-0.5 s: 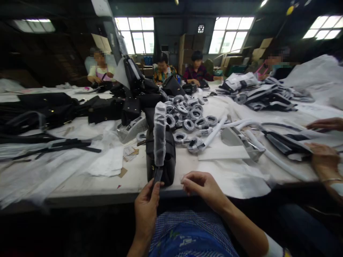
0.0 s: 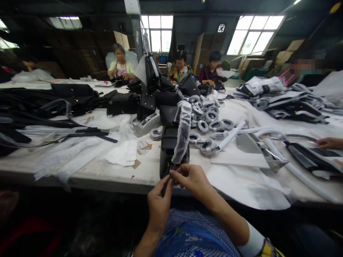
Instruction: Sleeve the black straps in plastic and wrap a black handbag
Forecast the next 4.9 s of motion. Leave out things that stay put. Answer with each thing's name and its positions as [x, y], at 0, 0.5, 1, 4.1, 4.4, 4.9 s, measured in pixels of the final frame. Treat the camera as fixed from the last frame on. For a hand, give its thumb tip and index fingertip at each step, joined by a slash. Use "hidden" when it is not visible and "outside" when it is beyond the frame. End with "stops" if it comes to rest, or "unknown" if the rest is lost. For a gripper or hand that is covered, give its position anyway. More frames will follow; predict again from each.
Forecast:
black handbag with plastic-sleeved handle: [174, 151] [174, 155] [174, 153] [190, 172] [184, 170] [177, 169]
left hand: [173, 181]/[173, 174] [173, 183]/[177, 188] [174, 182]/[177, 189] [220, 121]/[211, 124] [186, 144]/[184, 138] [164, 187]/[174, 173]
right hand: [171, 172]/[175, 179] [176, 177]/[174, 182] [169, 175]/[166, 179] [180, 197]/[175, 180] [188, 201]/[176, 196] [200, 185]/[191, 169]

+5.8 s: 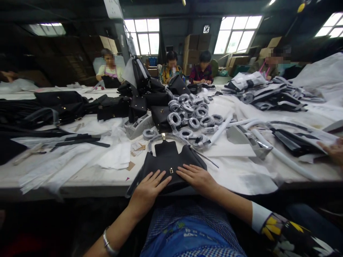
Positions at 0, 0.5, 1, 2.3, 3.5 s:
black handbag with plastic-sleeved handle: [169, 167] [170, 167] [170, 166] [171, 158] [169, 158]
left hand: [158, 186]/[171, 177] [154, 187]/[166, 177] [150, 150]/[155, 145] [157, 172]/[170, 166] [165, 173]/[177, 169]
right hand: [187, 180]/[177, 173] [191, 176]/[176, 172] [195, 172]/[180, 172] [193, 168]/[178, 164] [223, 144]/[218, 143]

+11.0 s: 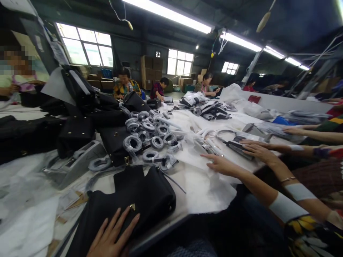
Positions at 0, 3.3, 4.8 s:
black handbag with plastic-sleeved handle: [128, 204] [128, 209] [126, 219]
white protective wrapping sheet: [193, 158] [153, 155] [125, 199]
left hand: [125, 238]/[139, 217] [121, 243]/[140, 223] [127, 248]/[140, 225]
right hand: [210, 164]/[201, 155] [130, 144]/[131, 144] [145, 213]/[127, 208]

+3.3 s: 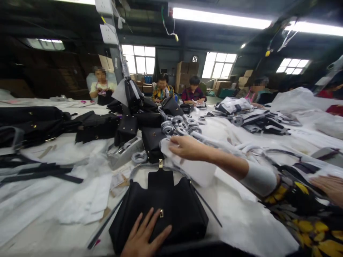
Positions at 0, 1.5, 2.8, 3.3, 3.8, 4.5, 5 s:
black handbag with plastic-sleeved handle: [160, 208] [158, 217] [163, 212] [160, 210] [159, 213] [161, 209] [159, 208]
white protective wrapping sheet: [190, 164] [159, 198] [165, 205] [162, 206] stops
left hand: [151, 237]/[170, 227] [157, 246]/[171, 229] [168, 231]/[169, 215] [159, 225]/[161, 203] [158, 226]/[160, 203] [159, 229]/[162, 205] [152, 223]/[161, 206]
right hand: [170, 148]/[171, 148] [176, 220]/[160, 207] [172, 246]/[162, 218] [172, 221]/[162, 210] [174, 224]/[163, 216] [177, 221]/[164, 207] [175, 220]/[161, 204]

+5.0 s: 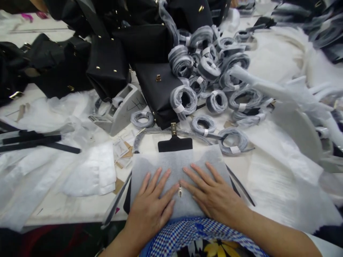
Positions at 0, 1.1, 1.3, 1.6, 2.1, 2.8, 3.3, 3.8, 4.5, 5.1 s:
black handbag with plastic-sleeved handle: [178, 184] [180, 175] [180, 174] [180, 177] [179, 177] [179, 177] [180, 183] [180, 189] [179, 194] [180, 196]
white protective wrapping sheet: [178, 182] [180, 180] [181, 178] [181, 183] [181, 181] [180, 181] [184, 189] [186, 192] [181, 197] [181, 199]
left hand: [171, 199]/[180, 184] [165, 171]/[163, 163] [165, 169]/[169, 159] [170, 172]/[168, 170] [169, 169]/[168, 166] [169, 164]/[172, 157] [184, 212]/[187, 179] [186, 214]/[187, 182] [188, 218]/[180, 191] [183, 222]/[190, 211]
right hand: [197, 194]/[180, 181] [194, 169]/[191, 158] [193, 169]/[189, 160] [194, 170]/[193, 171] [193, 166]/[193, 167] [197, 165]/[182, 156] [193, 164]/[184, 155] [176, 143]/[173, 137] [193, 196]/[178, 192] [187, 202]/[180, 196]

